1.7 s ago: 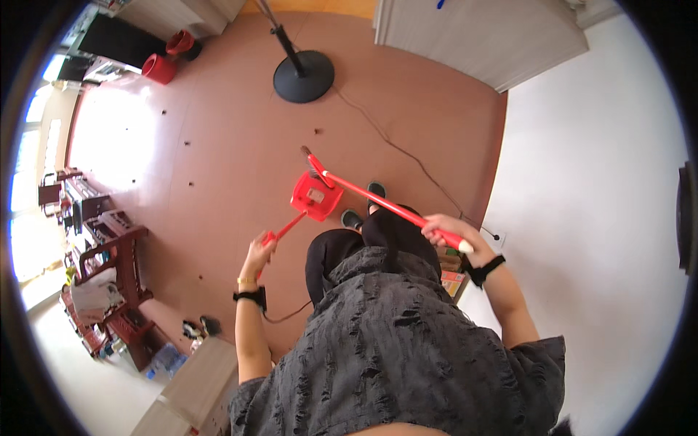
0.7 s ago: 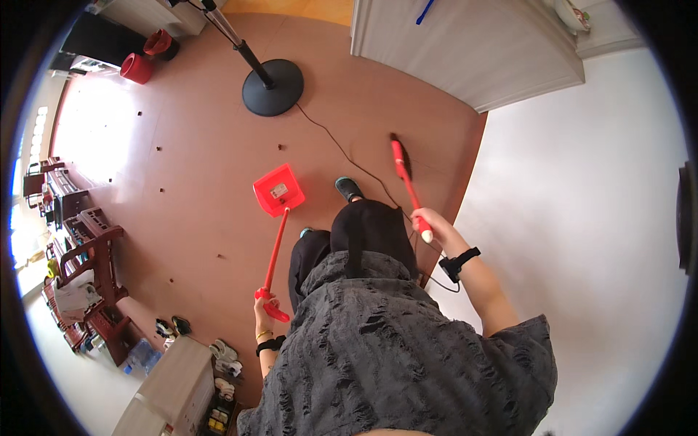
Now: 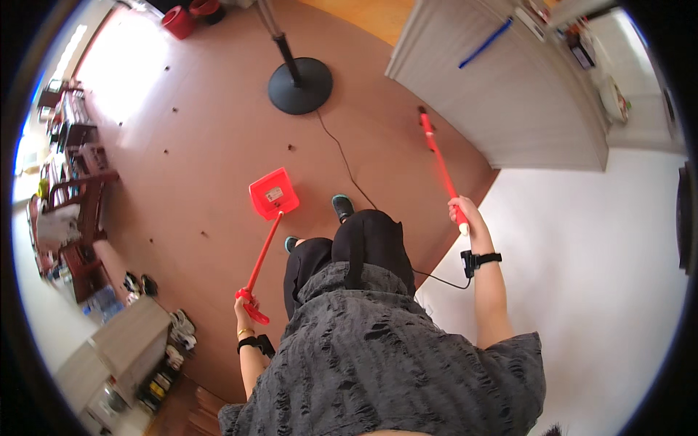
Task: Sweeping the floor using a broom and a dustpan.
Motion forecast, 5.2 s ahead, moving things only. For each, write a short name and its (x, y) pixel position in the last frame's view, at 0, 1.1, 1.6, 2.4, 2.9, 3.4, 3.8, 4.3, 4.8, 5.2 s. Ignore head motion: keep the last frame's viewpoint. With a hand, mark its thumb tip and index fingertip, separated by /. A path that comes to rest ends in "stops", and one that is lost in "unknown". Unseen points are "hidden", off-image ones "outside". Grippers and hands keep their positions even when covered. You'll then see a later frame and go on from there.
red broom: (443, 169) (373, 167) (291, 171) (274, 164) (278, 163) (279, 172) (279, 180) (278, 181) (267, 179) (249, 137)
red long-handled dustpan: (274, 195) (248, 211) (244, 214) (239, 204) (238, 221) (238, 221) (238, 221) (238, 221) (240, 206) (216, 223)
left hand: (246, 298)/(247, 287) (230, 251)/(235, 248) (222, 240)/(228, 241) (221, 244)/(209, 241) (109, 361)/(105, 357) unknown
right hand: (451, 200)/(453, 202) (425, 199)/(411, 196) (355, 212)/(351, 201) (315, 161)/(313, 159) (306, 169)/(307, 165) (313, 175)/(312, 171) (311, 186)/(311, 182) (308, 194)/(307, 191) (304, 174)/(303, 171) (285, 141)/(285, 137)

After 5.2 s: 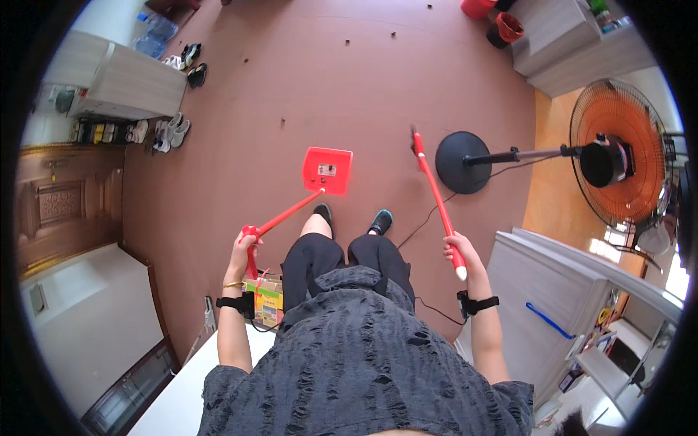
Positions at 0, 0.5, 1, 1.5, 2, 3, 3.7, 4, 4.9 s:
red broom: (437, 198) (379, 192) (293, 130) (281, 78) (276, 111) (226, 66) (187, 62) (187, 62) (216, 13)
red long-handled dustpan: (327, 172) (255, 163) (243, 161) (247, 149) (250, 140) (190, 129) (191, 122) (185, 101) (176, 67)
left hand: (255, 233)/(260, 229) (224, 219)/(227, 214) (210, 191)/(214, 190) (216, 164)/(220, 167) (208, 167)/(213, 167) (167, 163)/(170, 161) (164, 143)/(168, 144) (154, 126)/(159, 127) (134, 91)/(138, 91)
right hand: (447, 240)/(449, 237) (392, 214)/(395, 216) (317, 147)/(319, 148) (294, 93)/(296, 89) (301, 106)/(301, 110) (243, 53)/(238, 59) (202, 52)/(199, 58) (198, 55)/(199, 57) (221, 12)/(224, 15)

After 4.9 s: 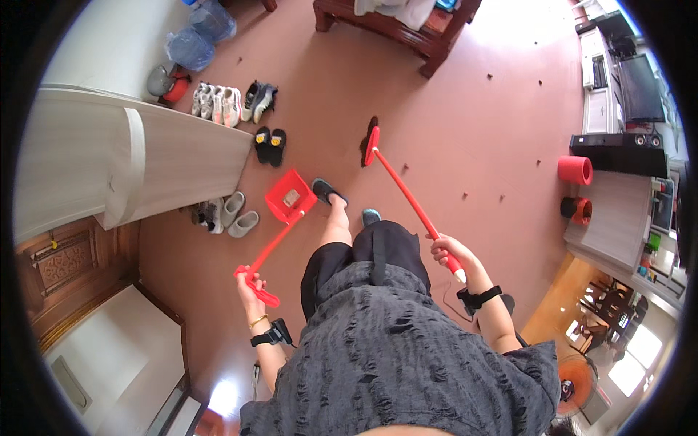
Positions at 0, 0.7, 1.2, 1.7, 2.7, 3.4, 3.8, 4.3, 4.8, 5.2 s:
red broom: (409, 197) (293, 92) (225, 40) (224, 31) (347, 92) (280, 10) (305, 21) (373, 46) (337, 19) (362, 50)
red long-handled dustpan: (290, 198) (238, 176) (240, 162) (235, 150) (244, 173) (248, 151) (247, 151) (258, 160) (257, 153) (259, 164)
left hand: (242, 269)/(246, 264) (238, 241)/(243, 236) (243, 244)/(248, 241) (237, 233)/(242, 231) (211, 220)/(222, 218) (226, 223)/(235, 221) (236, 226)/(243, 223) (218, 230)/(227, 227) (231, 223)/(240, 221) (239, 236)/(245, 232)
right hand: (435, 242)/(431, 233) (330, 112)/(326, 112) (247, 40)/(246, 43) (232, 29)/(231, 32) (374, 89)/(374, 92) (305, 16)/(300, 18) (326, 21)/(326, 21) (401, 51)/(394, 53) (347, 26)/(344, 27) (378, 66)/(378, 68)

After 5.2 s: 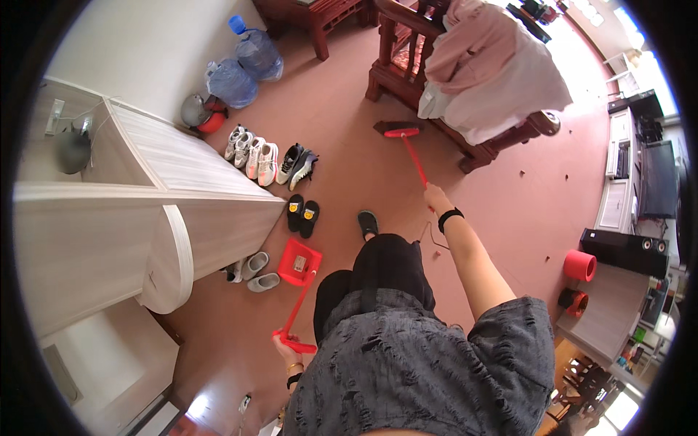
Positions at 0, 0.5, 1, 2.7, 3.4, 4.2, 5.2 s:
red broom: (417, 163) (431, 251) (458, 244) (384, 216) (401, 315) (443, 302) (497, 336)
red long-handled dustpan: (299, 264) (304, 284) (346, 282) (358, 277) (329, 299) (361, 302) (453, 340)
left hand: (276, 330)/(281, 325) (287, 331)/(292, 326) (314, 330)/(316, 327) (324, 310)/(330, 309) (315, 310)/(318, 312) (317, 333)/(322, 330) (417, 351)/(413, 350)
right hand: (429, 188)/(428, 187) (444, 285)/(444, 273) (468, 279)/(468, 264) (405, 241)/(403, 234) (443, 339)/(435, 324) (454, 333)/(453, 319) (490, 361)/(491, 354)

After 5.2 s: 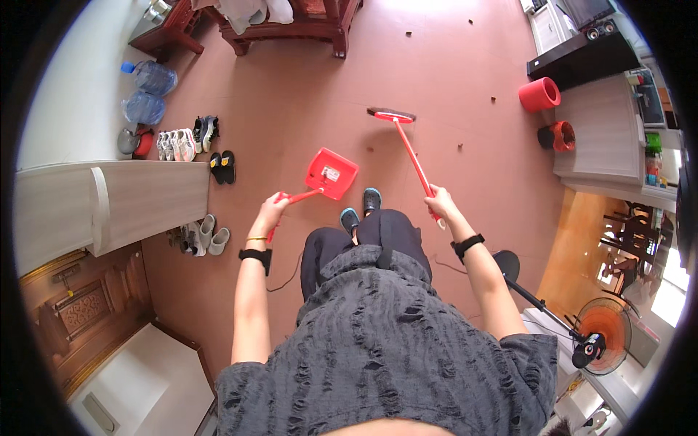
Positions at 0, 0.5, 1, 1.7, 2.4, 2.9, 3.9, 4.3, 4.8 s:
red broom: (414, 161) (377, 213) (387, 198) (386, 219) (447, 207) (483, 145) (480, 242) (514, 209) (565, 192)
red long-handled dustpan: (330, 174) (327, 183) (325, 185) (320, 188) (359, 180) (417, 186) (433, 217) (461, 200) (555, 126)
left hand: (282, 198)/(283, 201) (305, 182)/(304, 188) (303, 180)/(302, 187) (300, 184)/(299, 190) (321, 216)/(321, 216) (373, 243)/(373, 239) (402, 234)/(402, 236) (435, 253)/(433, 252) (536, 173)/(533, 170)
right hand: (428, 198)/(426, 191) (401, 233)/(396, 223) (413, 236)/(408, 222) (409, 244)/(405, 231) (475, 249)/(469, 231) (494, 172)/(490, 167) (506, 265)/(497, 252) (529, 237)/(522, 222) (566, 218)/(562, 210)

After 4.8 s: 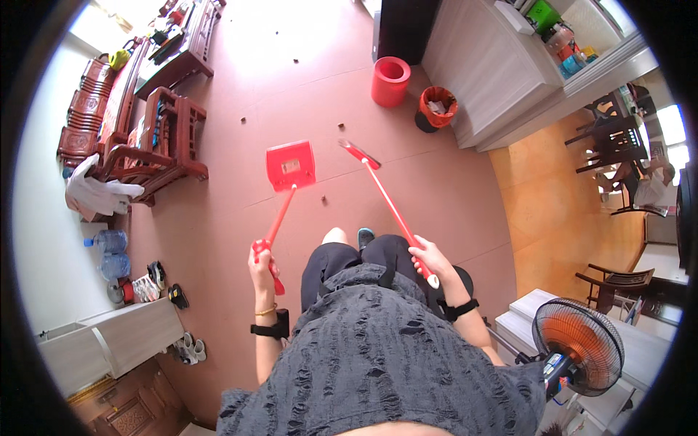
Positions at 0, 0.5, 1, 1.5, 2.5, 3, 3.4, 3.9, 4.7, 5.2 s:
red broom: (395, 211) (452, 200) (459, 171) (459, 121) (456, 88) (445, 84) (456, 91) (458, 94) (451, 86) (453, 89)
red long-handled dustpan: (290, 167) (373, 41) outside outside outside (416, 1) (411, 4) stops
left hand: (268, 252)/(270, 246) (326, 103)/(329, 98) (394, 36)/(391, 34) (421, 31)/(414, 30) (441, 52)/(431, 49) (442, 59)/(432, 55) (439, 65)/(429, 61) stops
right hand: (407, 246)/(406, 234) (455, 217)/(454, 217) (467, 225)/(467, 231) (499, 193)/(502, 195) (493, 142)/(495, 136) (476, 129)/(477, 125) (482, 140)/(484, 136) (486, 146)/(486, 143) (484, 138)/(484, 134) (486, 137)/(488, 132)

